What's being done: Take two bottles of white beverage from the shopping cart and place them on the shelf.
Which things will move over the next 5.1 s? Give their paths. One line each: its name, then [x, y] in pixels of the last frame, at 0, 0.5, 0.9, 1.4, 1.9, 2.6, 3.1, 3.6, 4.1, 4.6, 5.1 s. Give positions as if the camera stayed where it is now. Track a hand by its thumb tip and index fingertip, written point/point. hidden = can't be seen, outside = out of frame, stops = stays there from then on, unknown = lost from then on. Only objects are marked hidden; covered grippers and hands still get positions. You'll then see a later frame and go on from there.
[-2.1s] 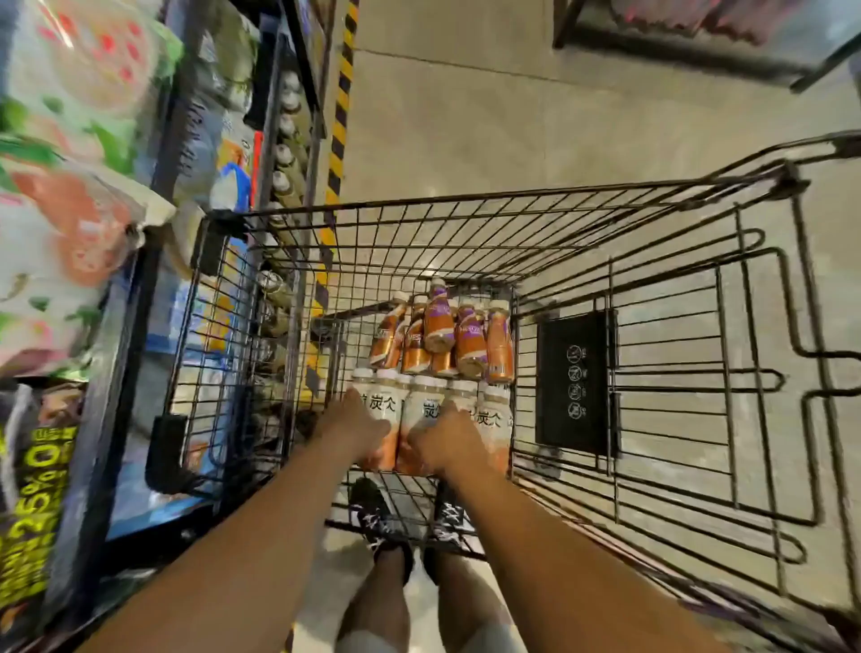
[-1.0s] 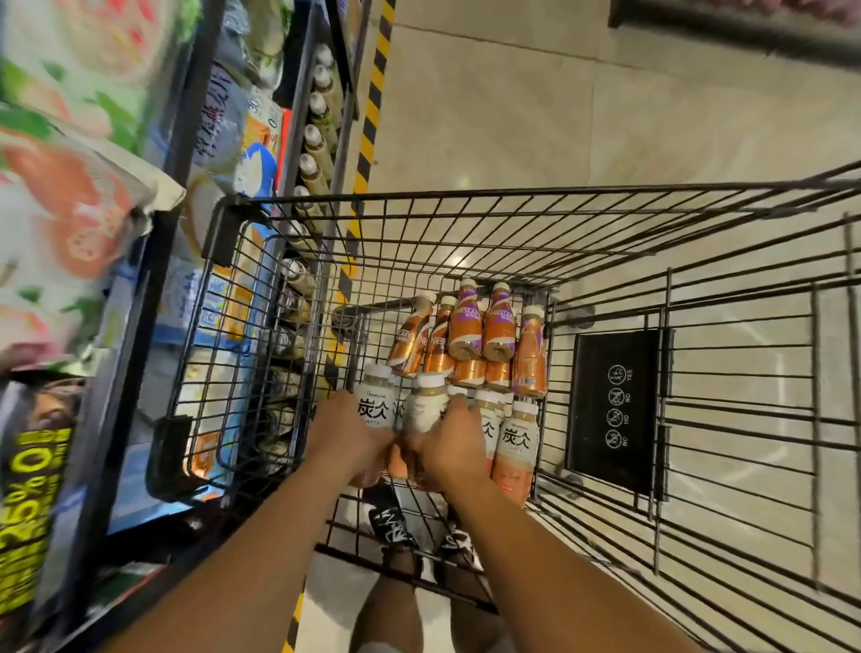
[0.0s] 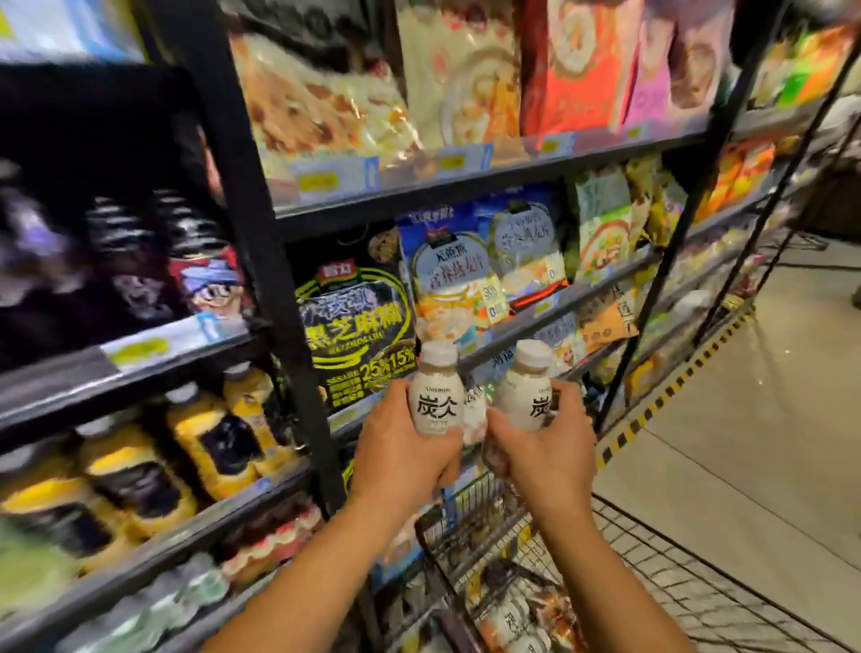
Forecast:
white-capped latte bottle: [437, 411] outside outside outside outside outside outside outside outside outside outside
white-capped latte bottle: [521, 407] [106, 408] outside outside outside outside outside outside outside outside outside
left hand: [465, 431]/[431, 405] outside outside outside outside outside outside outside outside outside outside
right hand: [491, 411]/[534, 393] [35, 440]/[130, 367] outside outside outside outside outside outside outside outside outside

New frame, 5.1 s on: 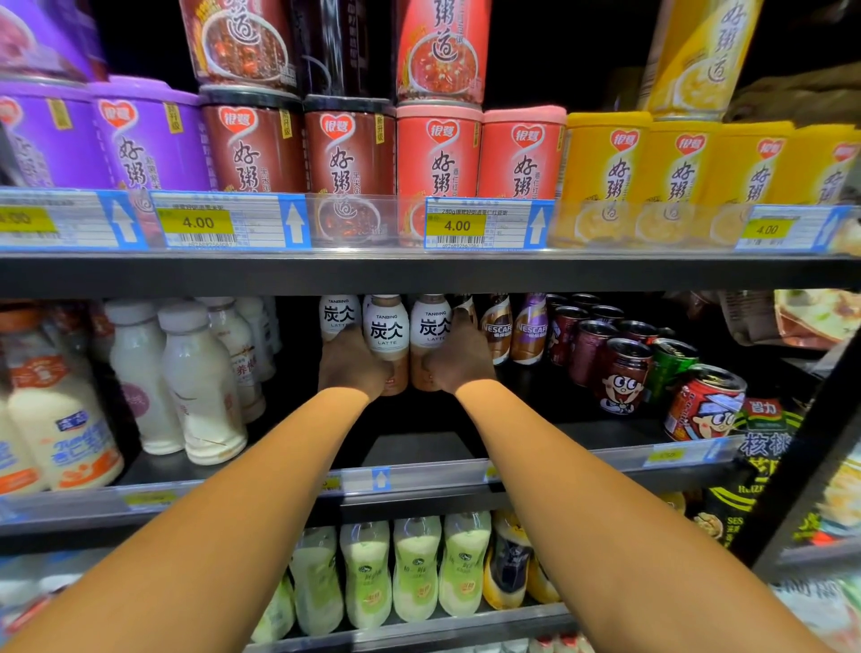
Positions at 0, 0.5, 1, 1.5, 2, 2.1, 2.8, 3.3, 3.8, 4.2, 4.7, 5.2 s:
left hand: [390, 363]/[379, 343] [392, 367]/[379, 344] [388, 340]/[359, 321] [401, 457]/[359, 373] [660, 582]/[622, 455] [821, 652]/[757, 505] outside outside outside outside outside outside
right hand: [437, 357]/[451, 326] [433, 357]/[450, 326] [418, 349]/[460, 305] [446, 434]/[466, 359] [800, 616]/[795, 507] outside outside outside outside outside outside outside

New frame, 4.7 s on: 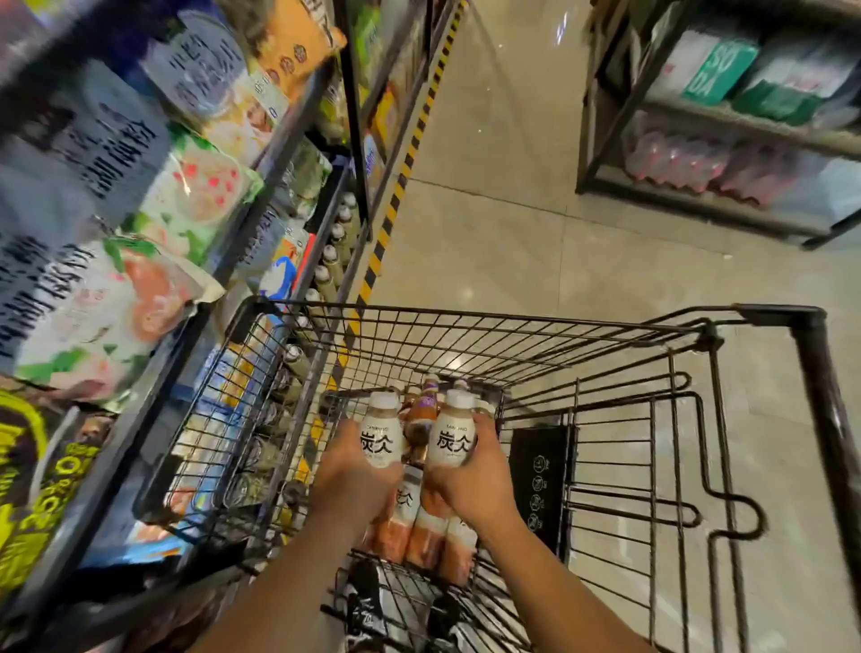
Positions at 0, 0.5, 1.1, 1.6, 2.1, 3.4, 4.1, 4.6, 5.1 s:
white-capped latte bottle: [381, 451] [74, 468] hidden hidden hidden hidden hidden hidden hidden
white-capped latte bottle: [449, 451] [309, 398] hidden hidden hidden hidden hidden hidden hidden
left hand: [401, 464]/[373, 437] [148, 488]/[29, 420] unknown
right hand: [426, 469]/[453, 422] [264, 443]/[299, 334] unknown

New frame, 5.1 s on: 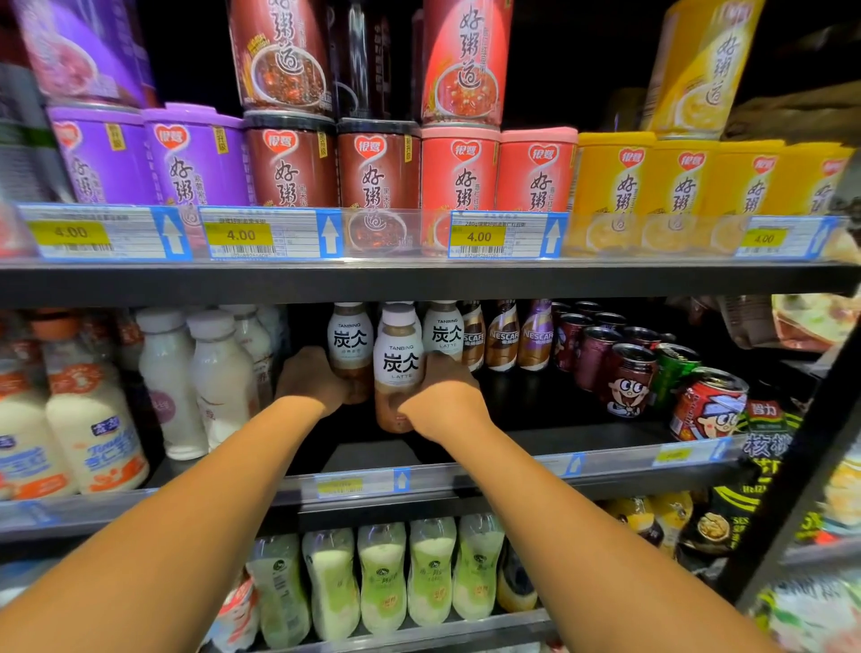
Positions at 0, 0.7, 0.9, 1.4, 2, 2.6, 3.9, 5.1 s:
white-capped latte bottle: [398, 368] [454, 363] [454, 363] [453, 362] [451, 361] [449, 362] hidden hidden
left hand: [365, 387]/[343, 376] [362, 389]/[351, 369] [361, 385]/[347, 366] [361, 387]/[348, 368] [355, 387]/[346, 371] [359, 382]/[341, 364] outside outside
right hand: [398, 398]/[416, 381] [451, 384]/[466, 376] [447, 384]/[465, 375] [434, 385]/[459, 374] [443, 385]/[455, 375] [438, 384]/[466, 365] outside outside

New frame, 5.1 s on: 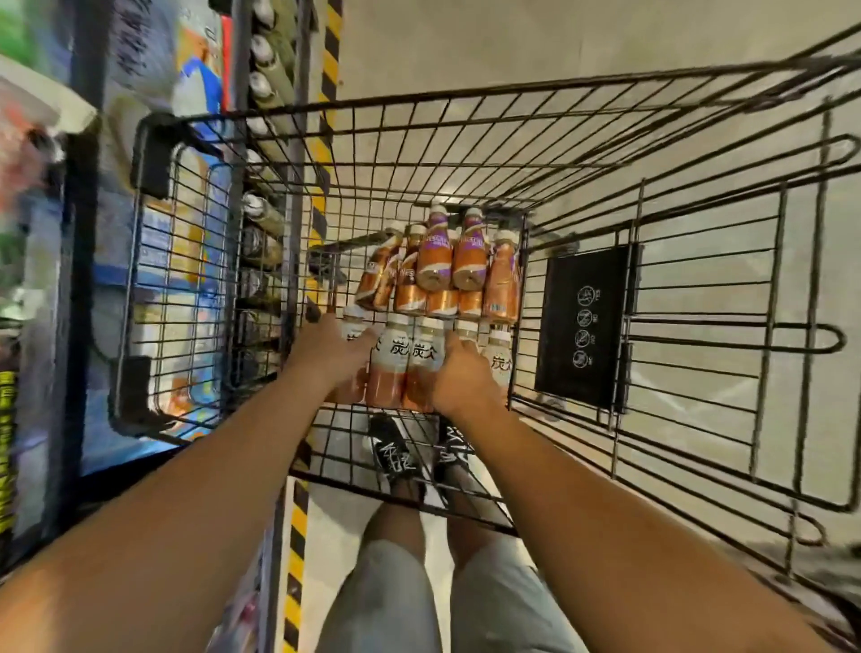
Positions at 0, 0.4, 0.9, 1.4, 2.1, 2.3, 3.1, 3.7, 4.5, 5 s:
white-capped latte bottle: [350, 355] [352, 351] [340, 352] [289, 324] hidden hidden hidden hidden hidden hidden
white-capped latte bottle: [424, 365] [421, 361] [414, 361] [419, 319] hidden hidden hidden hidden hidden hidden
left hand: [382, 326]/[335, 317] [371, 354]/[334, 334] [361, 357]/[332, 340] [315, 338]/[277, 315] unknown
right hand: [413, 366]/[445, 336] [402, 368]/[430, 361] [407, 367]/[428, 352] [392, 332]/[431, 286] unknown

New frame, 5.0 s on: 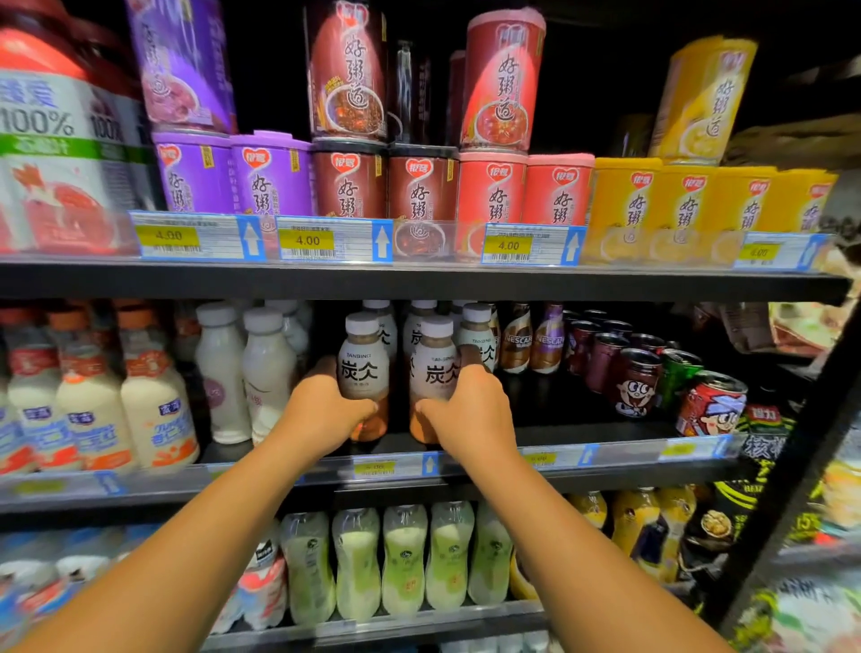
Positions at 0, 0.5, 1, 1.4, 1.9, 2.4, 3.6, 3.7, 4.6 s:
white-capped latte bottle: [363, 377] [367, 374] [371, 368] stops
white-capped latte bottle: [433, 380] [430, 378] [425, 371] [421, 364] stops
left hand: [371, 404]/[355, 385] [376, 412]/[342, 413] [396, 417]/[381, 424] [388, 409]/[372, 434] [388, 418]/[386, 417] [368, 392]/[348, 399] [384, 394]/[358, 372] [385, 395]/[359, 373] [381, 400]/[351, 377]
right hand: [427, 402]/[456, 394] [424, 411]/[443, 405] [403, 421]/[434, 443] [398, 413]/[422, 417] [403, 417]/[418, 405] [457, 345]/[466, 362] [438, 363]/[438, 317] [473, 371]/[496, 381] [464, 376]/[487, 357]

